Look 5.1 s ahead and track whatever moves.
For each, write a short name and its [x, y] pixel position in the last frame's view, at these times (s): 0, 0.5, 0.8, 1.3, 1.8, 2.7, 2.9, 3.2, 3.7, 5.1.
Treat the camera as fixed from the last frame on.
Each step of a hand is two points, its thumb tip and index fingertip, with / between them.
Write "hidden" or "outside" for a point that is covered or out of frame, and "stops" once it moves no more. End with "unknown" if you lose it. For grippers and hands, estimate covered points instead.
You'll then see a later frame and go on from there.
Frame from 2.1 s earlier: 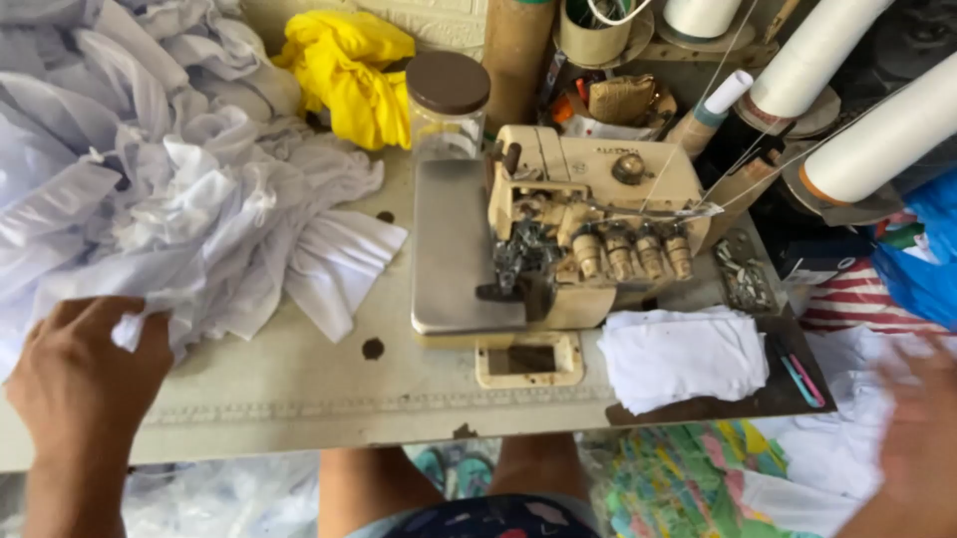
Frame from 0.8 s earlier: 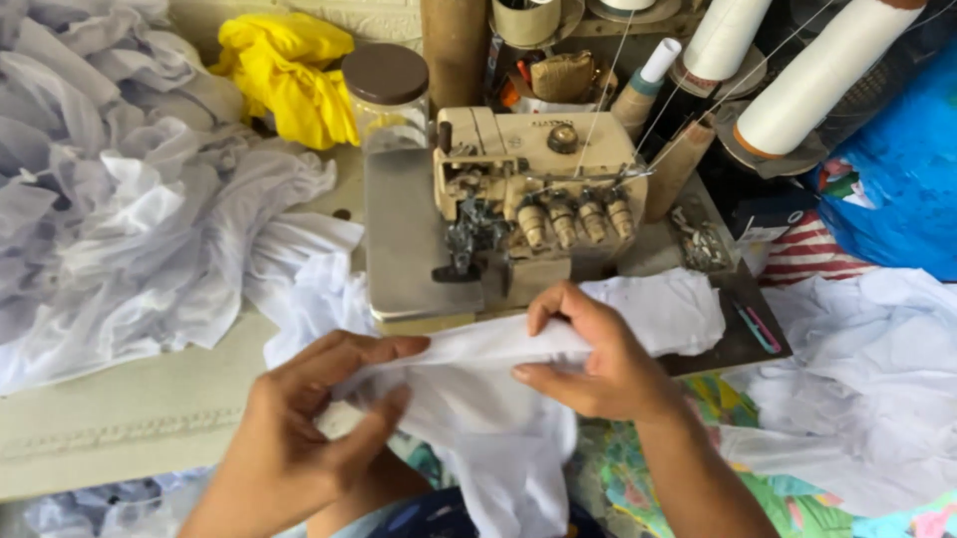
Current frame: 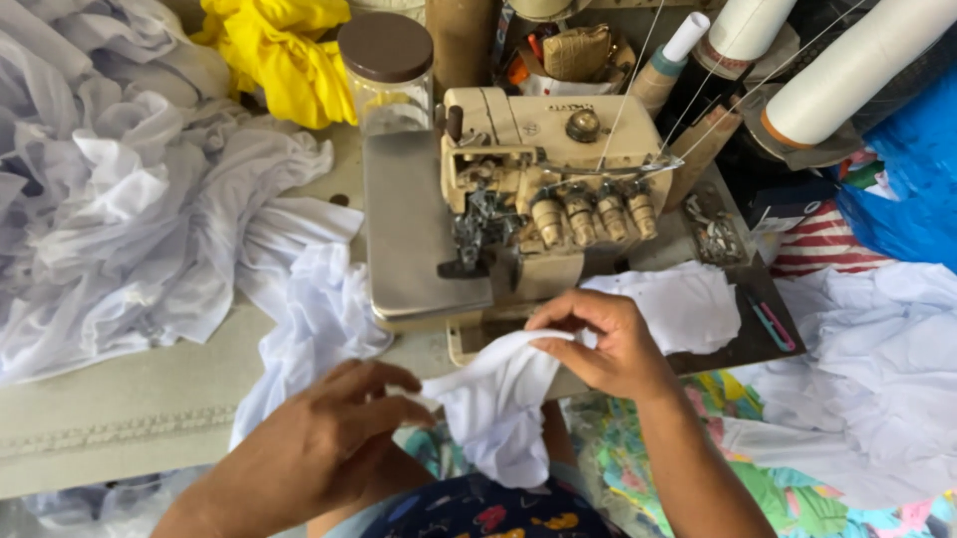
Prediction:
white fabric garment: [496, 400] [507, 390] [501, 393] [473, 412] [463, 384] [444, 353] [440, 350] [437, 353] [452, 401] [468, 361]
left hand: [399, 431]/[437, 421] [425, 461]/[438, 388] [431, 471]/[415, 444] [501, 372]/[496, 358] [491, 363]/[472, 347] [430, 283]/[410, 264] [499, 459]/[490, 458] [477, 446]/[463, 462] [420, 490]/[428, 495] [493, 335]/[489, 281]
right hand: [533, 340]/[531, 331] [558, 320]/[560, 310] [543, 306]/[532, 300] [502, 350]/[500, 344] [505, 357]/[495, 350] [501, 277]/[499, 261] [491, 389]/[491, 375] [479, 433]/[486, 430] [505, 430]/[504, 423] [500, 438]/[506, 443]

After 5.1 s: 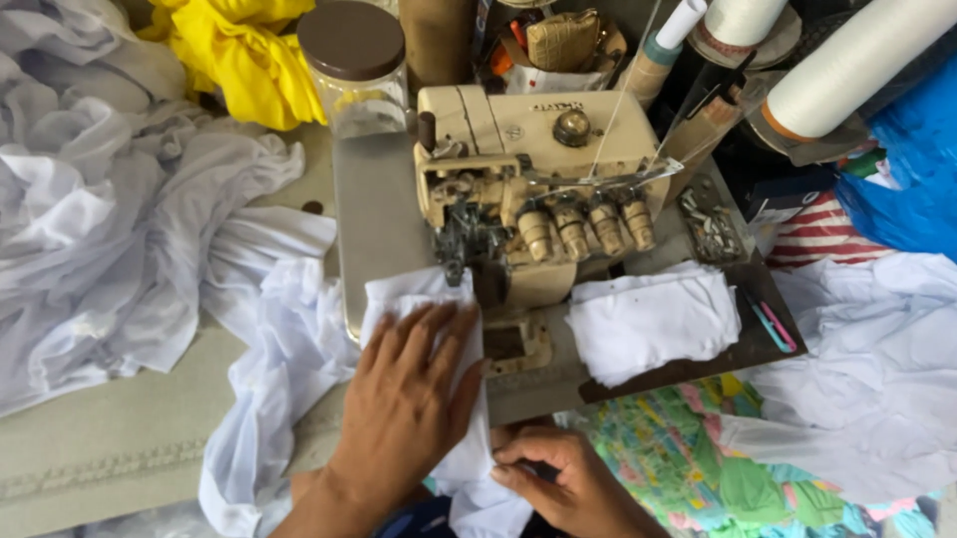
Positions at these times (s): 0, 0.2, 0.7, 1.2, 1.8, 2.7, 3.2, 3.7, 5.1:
white fabric garment: [453, 392] [449, 387] [418, 326] [408, 302] [408, 317] [407, 322] [413, 313] [414, 322] [339, 235]
left hand: [479, 365]/[473, 307] [443, 339]/[443, 306] [379, 220]/[385, 193] [476, 443]/[480, 416] [387, 413]/[349, 461] [508, 497]/[501, 481] [523, 521]/[524, 499] [432, 379]/[373, 353] [265, 302]/[268, 269]
right hand: [491, 472]/[498, 476] [492, 434]/[492, 435] [470, 300]/[482, 328] [502, 395]/[500, 394] [499, 375]/[490, 345] [522, 497]/[518, 408] [536, 478]/[521, 408] [583, 460]/[554, 449] [464, 386]/[450, 346]

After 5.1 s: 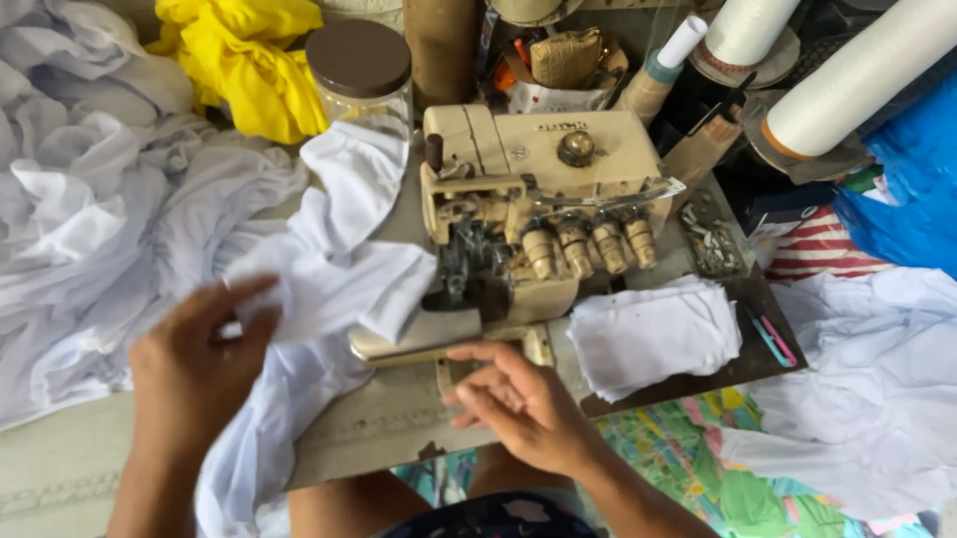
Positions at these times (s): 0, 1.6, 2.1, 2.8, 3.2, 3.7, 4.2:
white fabric garment: [277, 411] [205, 459] outside [447, 488] [452, 469] [468, 450] [453, 449]
left hand: [269, 313]/[273, 280] outside outside outside/[387, 499] outside/[380, 507] [483, 456]/[491, 446] [463, 405]/[460, 395]

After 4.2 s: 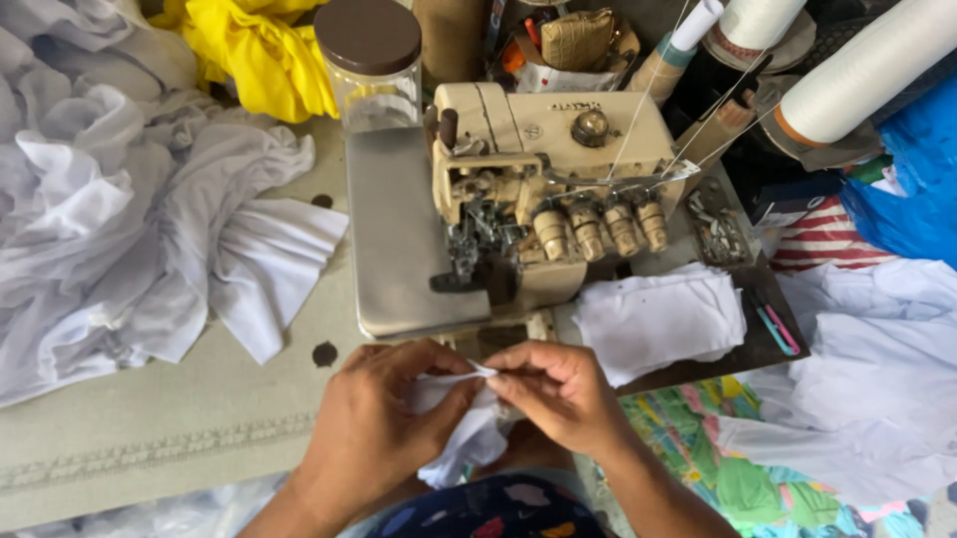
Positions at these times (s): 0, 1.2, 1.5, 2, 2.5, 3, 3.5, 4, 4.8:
white fabric garment: [464, 426] [440, 371] [446, 370] [446, 394] [458, 407] [458, 381] [442, 327] [432, 304] [450, 309]
left hand: [472, 384]/[468, 374] [460, 483]/[434, 484] [450, 467]/[440, 465] outside/[493, 536] [475, 384]/[479, 348] [471, 344]/[458, 299] [401, 218]/[398, 195] [452, 406]/[388, 366] [525, 461]/[526, 460]
right hand: [492, 388]/[484, 370] [486, 424]/[498, 418] [496, 440]/[511, 440] [495, 482]/[494, 485] [490, 489]/[491, 488] [497, 446]/[499, 450] [481, 304]/[492, 325] [509, 377]/[519, 383] [573, 433]/[582, 359]

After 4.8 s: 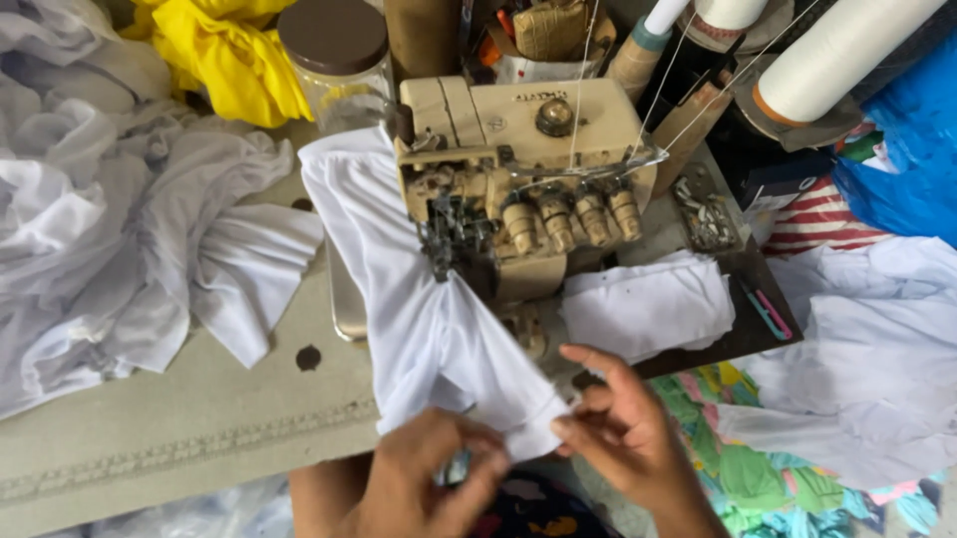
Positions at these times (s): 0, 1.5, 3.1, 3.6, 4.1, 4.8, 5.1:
white fabric garment: [426, 306] [370, 230] hidden hidden hidden hidden hidden
white fabric garment: hidden hidden [84, 301] [330, 386] [442, 480] [438, 453] [442, 451]
left hand: [503, 455]/[505, 454] [293, 221]/[304, 203] [118, 323]/[105, 331] [403, 398]/[459, 342] [341, 511]/[350, 461] [357, 467]/[361, 442] [362, 493]/[362, 423]
right hand: [556, 425]/[564, 351] [460, 333]/[455, 319] unknown

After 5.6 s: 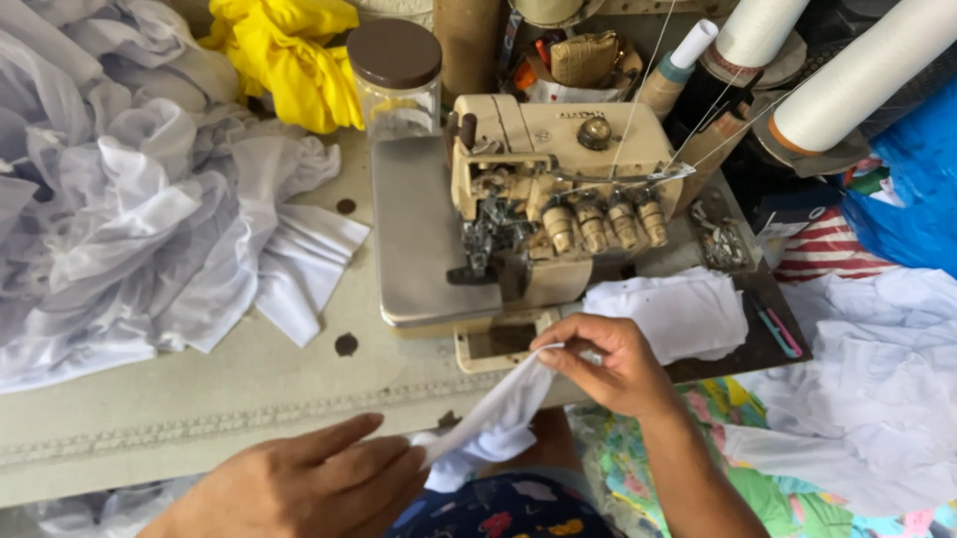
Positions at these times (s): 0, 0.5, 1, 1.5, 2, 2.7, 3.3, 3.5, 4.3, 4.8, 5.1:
white fabric garment: [490, 421] [501, 391] [471, 407] [467, 364] [463, 358] [458, 394] [459, 397] [457, 389] [480, 373] [468, 349] [451, 318]
left hand: [383, 498]/[418, 477] [499, 406]/[515, 395] [488, 367]/[484, 362] [449, 306]/[422, 316] [432, 270]/[401, 274] [427, 534]/[398, 528] outside outside [494, 329]/[494, 299] [457, 288]/[459, 251] [431, 223]/[430, 206]
right hand: [543, 357]/[535, 349] [497, 358]/[501, 354] [503, 376]/[497, 363] [506, 287]/[498, 284] [505, 282]/[509, 279] [511, 429]/[520, 427] [508, 441]/[505, 441] [510, 456]/[504, 451] [506, 450]/[506, 455] [507, 385]/[500, 389] [495, 302]/[500, 316]

